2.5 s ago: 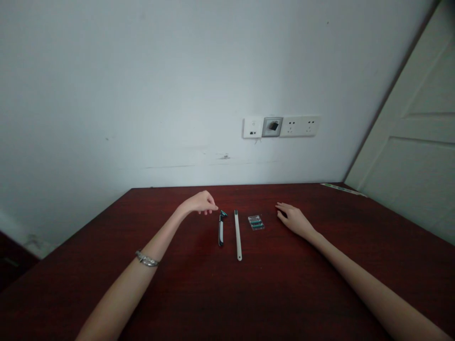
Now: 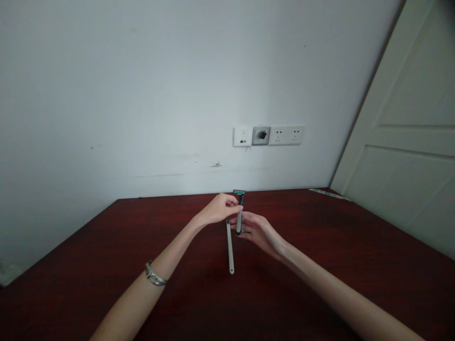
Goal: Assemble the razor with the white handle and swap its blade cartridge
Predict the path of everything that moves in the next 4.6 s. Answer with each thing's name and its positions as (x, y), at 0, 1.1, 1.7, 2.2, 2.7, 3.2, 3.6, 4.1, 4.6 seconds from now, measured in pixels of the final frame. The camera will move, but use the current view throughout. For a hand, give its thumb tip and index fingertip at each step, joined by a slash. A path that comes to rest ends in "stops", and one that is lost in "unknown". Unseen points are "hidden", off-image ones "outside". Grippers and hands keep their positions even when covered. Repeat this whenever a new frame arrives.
white and black razor handle: (240, 217) (247, 222) (252, 231) (254, 232) (254, 234) (254, 234) (254, 235) (253, 234) (259, 226)
single green blade cartridge: (240, 192) (246, 197) (246, 206) (246, 210) (245, 212) (245, 212) (241, 212) (236, 217) (214, 213)
left hand: (243, 207)/(236, 214) (241, 214)/(247, 210) (236, 192)/(248, 196) (234, 196)/(251, 201) (231, 196)/(249, 198) (232, 199)/(249, 199) (234, 199)/(250, 199) (234, 200)/(248, 200) (222, 201)/(228, 204)
right hand: (244, 216)/(237, 216) (255, 205)/(242, 218) (251, 208)/(247, 228) (249, 214)/(247, 228) (248, 215)/(247, 229) (247, 215)/(248, 231) (247, 216)/(249, 231) (249, 215)/(248, 229) (254, 208)/(253, 219)

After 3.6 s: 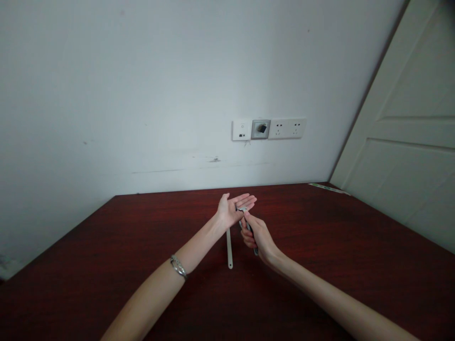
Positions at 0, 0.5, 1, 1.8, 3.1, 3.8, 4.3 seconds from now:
white and black razor handle: (251, 230) (250, 229) (256, 221) (255, 221) (242, 217) (222, 198) (225, 201)
single green blade cartridge: (238, 207) (233, 212) (211, 208) (207, 221) stops
left hand: (231, 194)/(247, 194) (232, 195)/(246, 195) (219, 196)/(225, 199) (213, 197)/(217, 201) (245, 235)/(252, 234) (228, 209)/(233, 212) (231, 212)/(236, 217)
right hand: (244, 211)/(245, 226) (246, 210)/(245, 224) (251, 203)/(250, 214) (251, 205)/(248, 215) (242, 211)/(242, 211) (242, 221)/(237, 220) (226, 249)/(222, 245)

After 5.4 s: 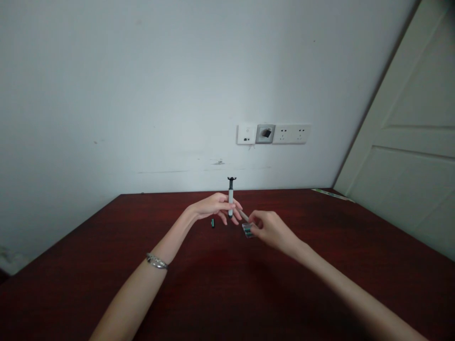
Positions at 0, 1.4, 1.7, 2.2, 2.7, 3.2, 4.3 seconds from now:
white and black razor handle: (231, 196) (240, 197) (241, 200) (240, 200) stops
white toothbrush: (246, 219) (277, 202) (283, 198) (272, 205) (272, 204) (273, 199) (271, 200)
right hand: (254, 228)/(250, 227) (297, 207)/(286, 205) (298, 205)/(292, 206) (292, 208)/(283, 210) (295, 210)/(284, 209) (295, 205)/(283, 201) (294, 208)/(285, 204)

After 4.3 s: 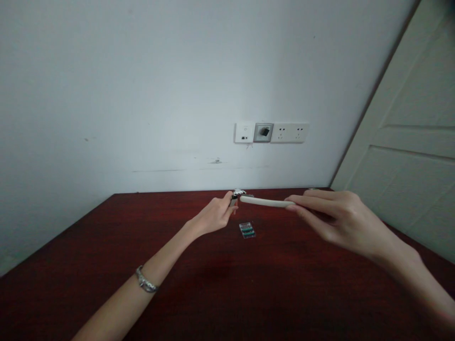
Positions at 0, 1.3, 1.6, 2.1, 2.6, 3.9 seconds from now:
white toothbrush: (272, 203) (261, 198) (261, 198) (258, 196) (258, 199) (264, 198)
right hand: (296, 210)/(286, 206) (281, 206)/(272, 205) (278, 205)/(270, 206) (275, 204)/(268, 202) (277, 206)/(270, 207) (280, 202)/(274, 205)

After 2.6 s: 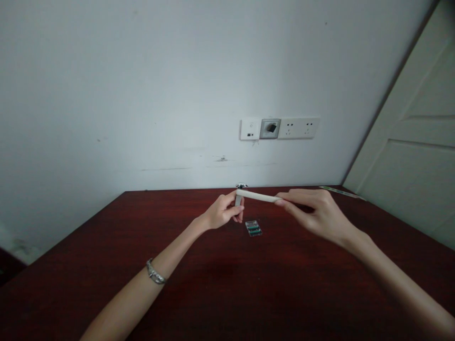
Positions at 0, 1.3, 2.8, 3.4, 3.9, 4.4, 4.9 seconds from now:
white and black razor handle: (238, 201) (238, 200) (241, 202) (240, 202) (241, 202) (232, 193) (238, 198)
white toothbrush: (262, 197) (267, 196) (266, 202) (264, 198) (264, 197) (269, 191) (259, 186)
left hand: (246, 208)/(241, 209) (246, 208)/(241, 209) (247, 210)/(243, 211) (246, 209)/(242, 211) (248, 209)/(243, 211) (241, 200)/(237, 198) (247, 207)/(250, 200)
right hand: (281, 204)/(274, 206) (285, 201)/(278, 204) (284, 206)/(276, 205) (283, 203)/(275, 205) (283, 203)/(275, 206) (283, 199)/(271, 194) (274, 191)/(267, 194)

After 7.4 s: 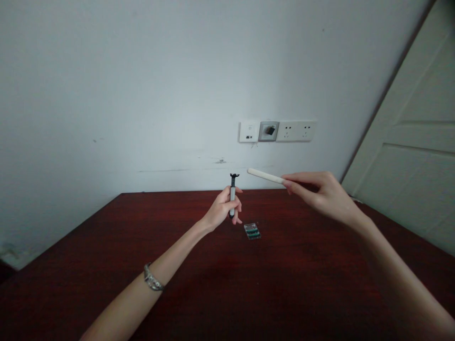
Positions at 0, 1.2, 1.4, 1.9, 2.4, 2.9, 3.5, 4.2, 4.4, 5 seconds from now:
white and black razor handle: (232, 194) (239, 198) (239, 199) (240, 200) (239, 199) (237, 198) (236, 204) (235, 204) (235, 199) (233, 197)
white toothbrush: (271, 177) (265, 196) (264, 196) (265, 198) (265, 195) (262, 199) (257, 199) (256, 200) (262, 196) (260, 194)
left hand: (242, 201)/(241, 194) (241, 201)/(241, 208) (241, 202)/(243, 208) (241, 204)/(242, 210) (241, 203)/(242, 210) (239, 202)/(240, 208) (239, 206)/(240, 209) (239, 207)/(240, 209) (237, 203)/(239, 208) (236, 201)/(237, 207)
right hand: (285, 183)/(280, 190) (278, 200)/(270, 201) (277, 200)/(270, 202) (279, 201)/(272, 204) (279, 199)/(272, 203) (276, 202)/(268, 204) (274, 202)/(266, 203) (272, 203)/(265, 204) (278, 199)/(273, 200) (275, 199)/(269, 199)

